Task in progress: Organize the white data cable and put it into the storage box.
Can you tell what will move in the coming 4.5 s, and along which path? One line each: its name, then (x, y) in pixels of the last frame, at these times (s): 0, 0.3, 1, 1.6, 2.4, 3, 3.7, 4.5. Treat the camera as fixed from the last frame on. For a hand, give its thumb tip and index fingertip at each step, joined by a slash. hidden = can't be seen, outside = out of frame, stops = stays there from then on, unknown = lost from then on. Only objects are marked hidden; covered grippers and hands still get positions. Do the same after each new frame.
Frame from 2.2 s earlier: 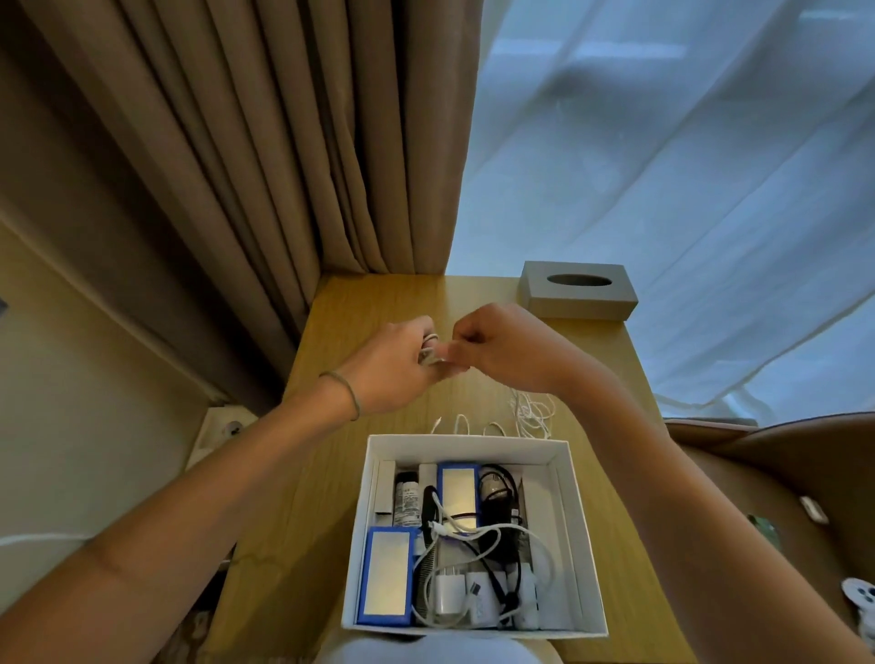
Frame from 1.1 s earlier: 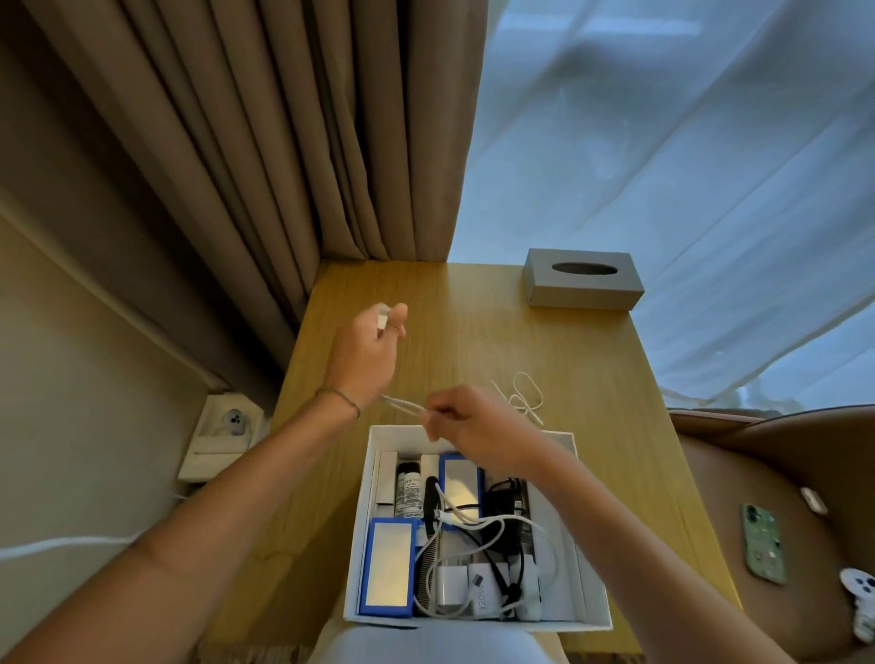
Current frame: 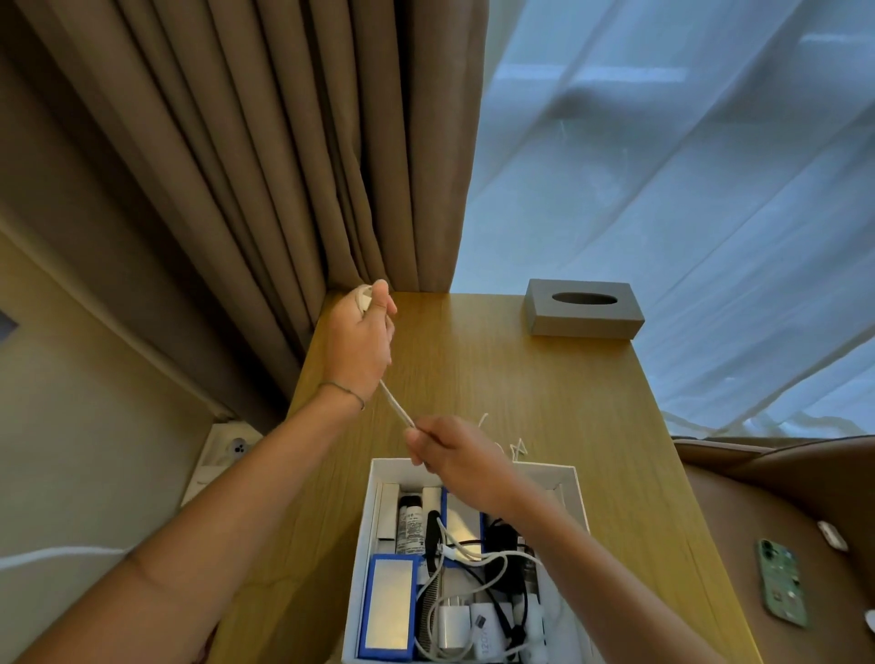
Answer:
white data cable: (388, 394) (438, 386) (402, 338) (402, 329) (386, 328) (420, 388) (378, 362) (426, 381)
left hand: (380, 279)/(393, 315) (437, 345)/(418, 396) (383, 285)/(425, 300) (427, 305)/(419, 348) (358, 274)/(400, 291) (413, 331)/(444, 408) (356, 317)/(398, 336) (448, 371)/(446, 411)
right hand: (405, 431)/(413, 465) (460, 374)/(463, 399) (431, 370)/(429, 401) (461, 379)/(460, 404) (407, 393)/(404, 426) (442, 340)/(439, 360) (422, 428)/(415, 449) (452, 351)/(451, 372)

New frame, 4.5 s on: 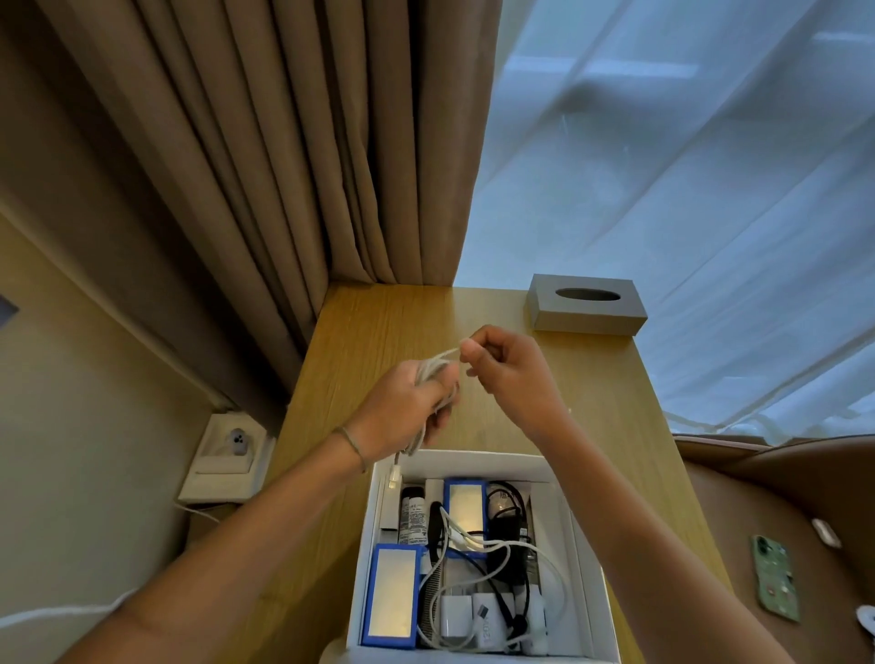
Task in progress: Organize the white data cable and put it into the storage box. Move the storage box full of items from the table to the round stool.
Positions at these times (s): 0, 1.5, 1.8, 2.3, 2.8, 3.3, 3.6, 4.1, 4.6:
white data cable: (435, 372) (408, 409) (392, 395) (450, 494) (434, 473) (454, 469) (461, 488) (462, 503) (462, 503)
left hand: (457, 363)/(454, 403) (390, 359)/(428, 378) (404, 374)/(415, 407) (464, 440)/(487, 495) (419, 450)/(457, 461) (420, 461)/(429, 452) (374, 489)/(387, 483) (381, 516)/(368, 485) (367, 540)/(367, 504)
right hand: (460, 343)/(460, 364) (431, 440)/(431, 467) (440, 462)/(434, 472) (460, 436)/(458, 435) (429, 491)/(457, 436) (457, 493)/(451, 455) (468, 504)/(464, 463) (500, 495)/(492, 481) (590, 546)/(585, 533)

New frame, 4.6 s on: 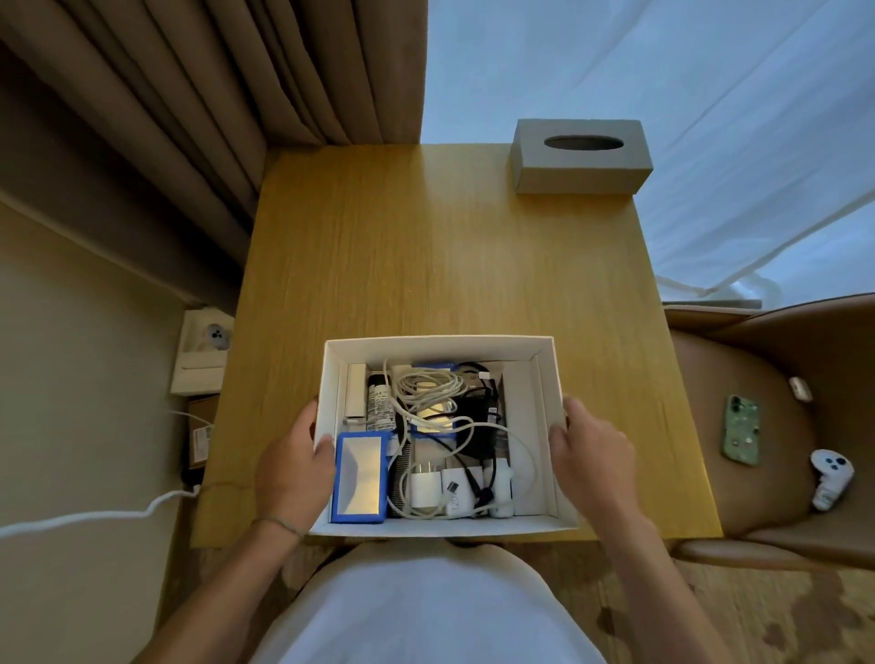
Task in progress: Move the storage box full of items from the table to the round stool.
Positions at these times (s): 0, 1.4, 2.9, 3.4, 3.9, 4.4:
white data cable: (427, 386) outside hidden hidden hidden outside
white storage box with items: (442, 437) outside hidden hidden hidden outside
left hand: (326, 433)/(324, 398) (531, 600)/(592, 604) unknown
right hand: (559, 425)/(556, 413) outside unknown

